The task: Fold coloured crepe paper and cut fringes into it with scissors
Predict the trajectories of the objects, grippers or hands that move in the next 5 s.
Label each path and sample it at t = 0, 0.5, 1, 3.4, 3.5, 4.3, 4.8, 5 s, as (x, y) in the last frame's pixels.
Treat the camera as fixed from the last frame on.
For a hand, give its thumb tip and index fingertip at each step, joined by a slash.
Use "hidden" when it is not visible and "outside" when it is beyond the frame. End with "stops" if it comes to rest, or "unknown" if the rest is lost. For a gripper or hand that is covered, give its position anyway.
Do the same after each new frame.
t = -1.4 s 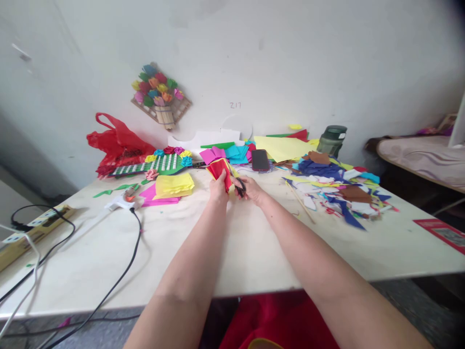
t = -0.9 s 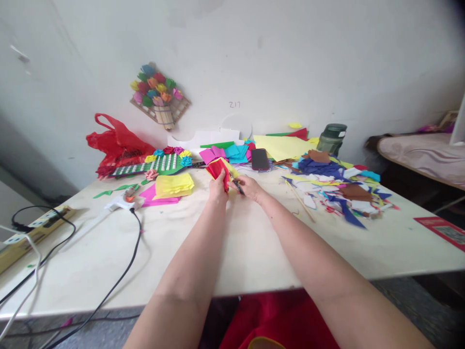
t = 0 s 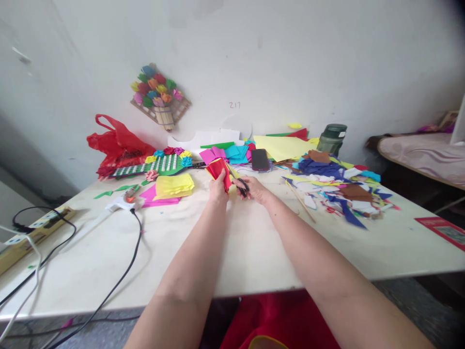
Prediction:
red crepe paper square: (219, 172) (220, 172) (220, 172) (230, 185) (230, 186) (230, 183) (228, 181) (225, 182)
left hand: (225, 168)/(225, 173) (226, 168)/(226, 174) (226, 169)/(226, 173) (228, 177)/(225, 175) (228, 177)/(227, 175) (232, 173)/(234, 173) (229, 172)/(228, 172) (225, 171)/(224, 172)

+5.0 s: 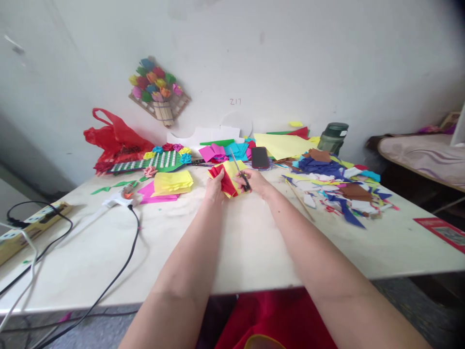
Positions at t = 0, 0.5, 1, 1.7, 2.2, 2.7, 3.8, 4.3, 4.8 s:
black-handled scissors: (240, 174) (247, 183) (247, 185) (240, 184) (237, 184) (236, 184) (238, 184) (236, 182) (236, 180)
yellow crepe paper strip: (232, 172) (233, 179) (234, 181) (232, 174) (230, 172) stops
right hand: (232, 179)/(237, 177) (243, 184)/(245, 189) (243, 187)/(246, 191) (230, 185)/(239, 190) (229, 190)/(237, 189) (228, 189)/(236, 184) (227, 186)/(234, 188) (230, 186)/(238, 184) (231, 185)/(238, 181)

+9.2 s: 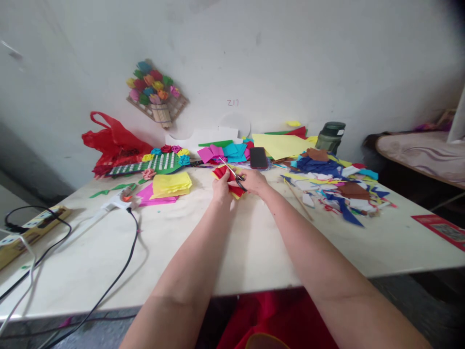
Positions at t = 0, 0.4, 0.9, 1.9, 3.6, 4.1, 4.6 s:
black-handled scissors: (237, 177) (237, 177) (237, 178) (237, 178) (272, 188) (264, 181) (280, 190)
red crepe paper square: (230, 180) (230, 180) (230, 181) (230, 182) (217, 180) (218, 181) (226, 183)
yellow crepe paper strip: hidden hidden hidden hidden (260, 180) (257, 178) (279, 177)
left hand: (230, 170)/(231, 169) (231, 170)/(231, 169) (230, 169)/(229, 170) (230, 170)/(229, 173) (217, 170)/(216, 171) (220, 170)/(219, 171) (230, 170)/(230, 171)
right hand: (232, 183)/(237, 181) (232, 182)/(237, 178) (234, 181)/(237, 177) (232, 180)/(237, 178) (277, 193)/(276, 185) (261, 186)/(261, 181) (236, 179)/(236, 183)

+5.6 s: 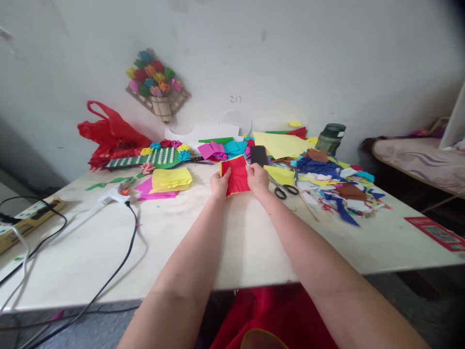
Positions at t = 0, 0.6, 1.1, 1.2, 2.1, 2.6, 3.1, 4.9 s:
red crepe paper square: (235, 175) (235, 176) (235, 176) (234, 176) (237, 176) (235, 176) (237, 176) (237, 186)
yellow crepe paper square: (234, 159) (233, 159) (233, 158) (233, 158) (235, 158) (235, 192) (236, 193) (170, 155)
left hand: (231, 168)/(230, 172) (226, 167)/(228, 174) (230, 168)/(230, 172) (232, 170)/(230, 172) (230, 172)/(222, 180) (224, 171)/(221, 176) (225, 171)/(220, 162) (167, 154)/(164, 145)
right hand: (248, 167)/(247, 171) (249, 167)/(248, 171) (248, 167)/(248, 171) (245, 167)/(247, 172) (244, 169)/(249, 176) (246, 169)/(251, 179) (248, 169)/(249, 179) (248, 180)/(247, 180)

